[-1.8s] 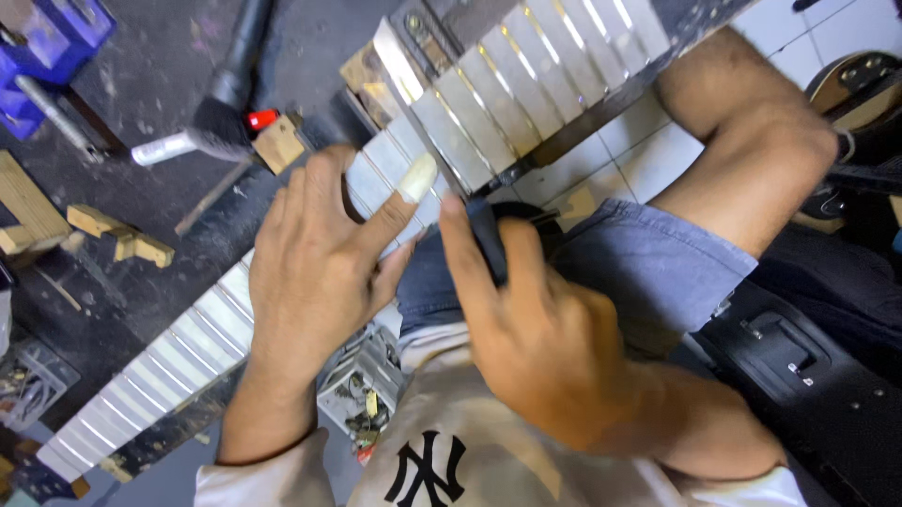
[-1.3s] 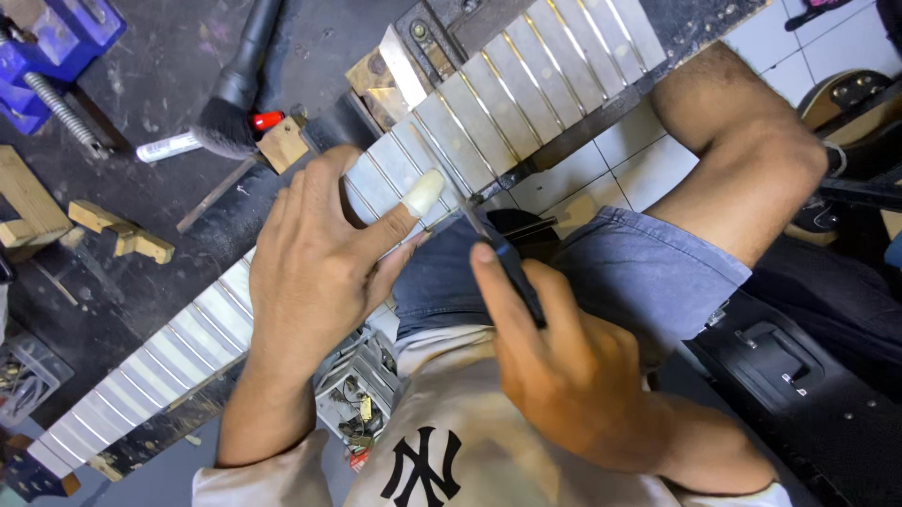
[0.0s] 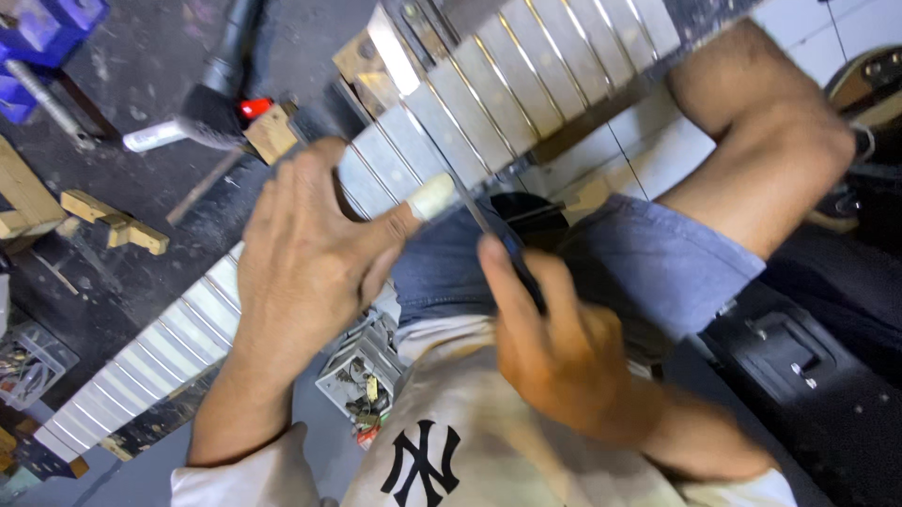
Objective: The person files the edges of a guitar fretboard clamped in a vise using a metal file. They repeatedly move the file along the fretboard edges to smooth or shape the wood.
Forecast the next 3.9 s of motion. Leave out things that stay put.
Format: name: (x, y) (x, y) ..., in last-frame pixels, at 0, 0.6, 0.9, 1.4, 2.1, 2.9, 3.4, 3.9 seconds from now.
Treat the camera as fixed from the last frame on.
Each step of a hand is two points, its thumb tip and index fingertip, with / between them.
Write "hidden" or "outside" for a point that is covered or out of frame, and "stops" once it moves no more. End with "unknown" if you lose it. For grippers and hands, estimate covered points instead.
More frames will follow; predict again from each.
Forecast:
metal file with black and blue handle: (482, 223) (485, 241) (513, 264) (476, 207) (469, 198) (463, 188) (528, 251) (527, 276)
left hand: (417, 222)/(416, 195) (410, 219)/(427, 190) (379, 213)/(434, 181) (413, 214)/(421, 176) (422, 219)/(368, 148) (426, 220)/(349, 142) (424, 222)/(354, 138) (432, 222)/(353, 142)
right hand: (516, 296)/(492, 248) (519, 315)/(492, 267) (542, 326)/(513, 288) (498, 285)/(472, 229) (497, 273)/(474, 218) (497, 274)/(478, 203) (562, 328)/(571, 259) (569, 345)/(557, 286)

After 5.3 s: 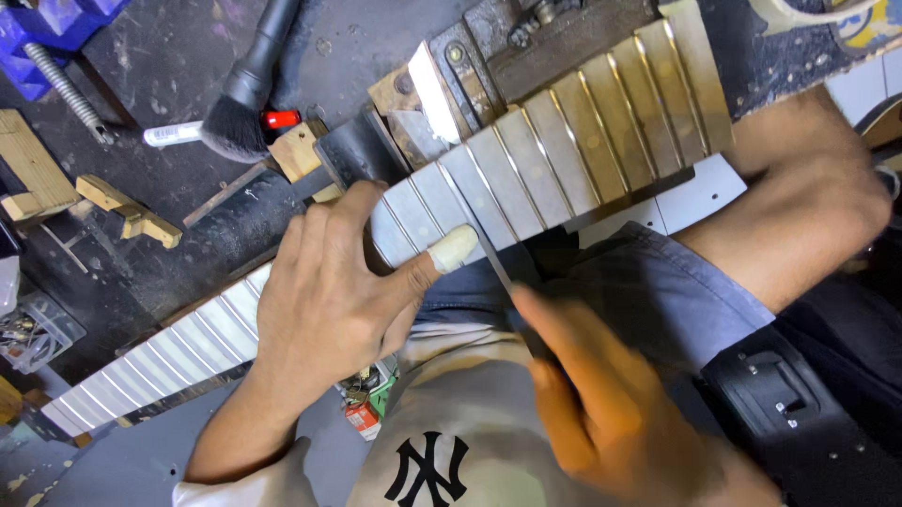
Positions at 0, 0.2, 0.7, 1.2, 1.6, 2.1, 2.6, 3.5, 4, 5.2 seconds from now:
metal file with black and blue handle: (505, 279) (492, 256) (519, 307) (530, 321) (534, 327) (515, 295) (526, 305) (505, 279) (523, 303) (482, 237)
left hand: (427, 258)/(398, 266) (422, 260)/(454, 223) (429, 269)/(400, 233) (423, 262)/(406, 241) (411, 258)/(447, 242) (452, 286)/(372, 189) (391, 252)/(457, 253) (449, 274)/(378, 193) (448, 271)/(378, 184) (431, 256)/(451, 216)
right hand: (547, 360)/(520, 298) (531, 341)/(497, 267) (553, 389)/(537, 327) (565, 396)/(548, 337) (572, 398)/(553, 342) (548, 369)/(533, 312) (563, 375)/(547, 309) (534, 362)/(521, 303) (556, 375)/(544, 323) (513, 332)/(493, 259)

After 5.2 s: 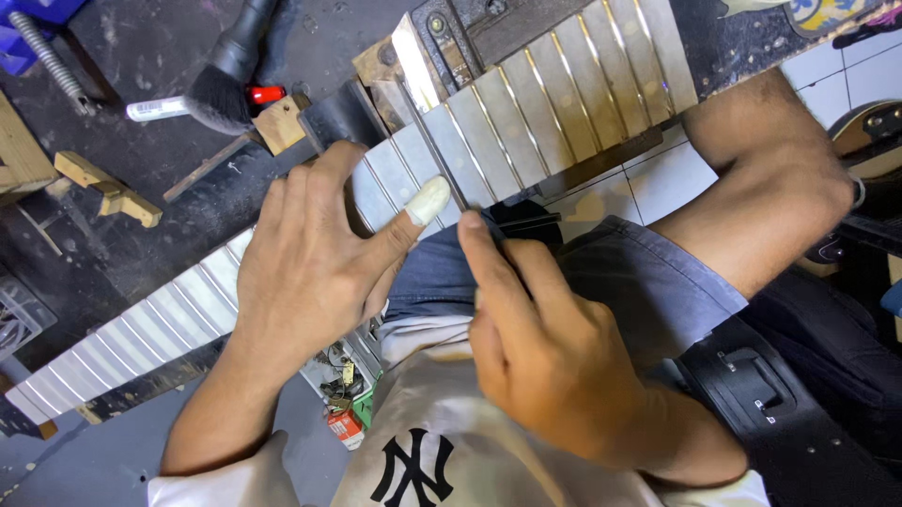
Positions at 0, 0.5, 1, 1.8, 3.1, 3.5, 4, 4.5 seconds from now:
metal file with black and blue handle: (458, 199) (471, 230) (517, 303) (514, 287) (473, 217) (471, 205) (487, 238) (511, 288)
left hand: (411, 228)/(428, 178) (411, 238)/(418, 178) (408, 226)/(419, 191) (403, 237)/(420, 164) (396, 239)/(418, 172) (418, 233)/(410, 189) (424, 238)/(367, 152) (398, 238)/(413, 219)
right hand: (490, 294)/(470, 220) (508, 318)/(488, 244) (555, 376)/(541, 318) (556, 368)/(536, 297) (506, 311)/(489, 230) (508, 286)/(488, 205) (527, 315)/(509, 244) (546, 362)/(530, 302)

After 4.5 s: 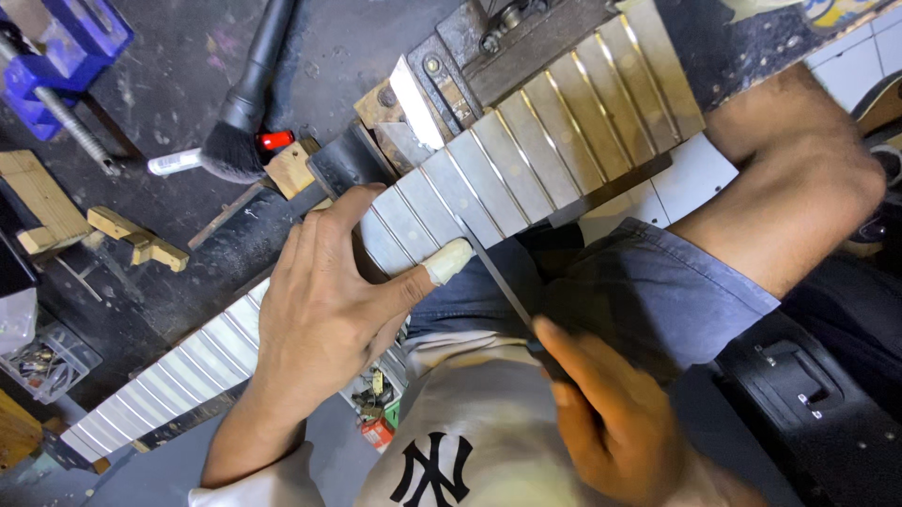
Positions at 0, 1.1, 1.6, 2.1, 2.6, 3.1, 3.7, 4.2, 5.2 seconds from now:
metal file with black and blue handle: (524, 315) (532, 336) (481, 260) (469, 239) (457, 223) (467, 242) (524, 327) (526, 316) (516, 313)
left hand: (410, 272)/(421, 257) (434, 277)/(402, 208) (430, 275)/(423, 256) (429, 272)/(411, 233) (425, 266)/(434, 233) (430, 276)/(417, 239) (401, 262)/(450, 250) (408, 277)/(445, 260) (429, 277)/(447, 250)
right hand: (565, 389)/(544, 329) (565, 397)/(553, 353) (519, 343)/(491, 284) (520, 315)/(482, 257) (504, 314)/(473, 242) (508, 328)/(482, 254) (569, 397)/(546, 337) (569, 396)/(556, 332) (552, 381)/(537, 331)

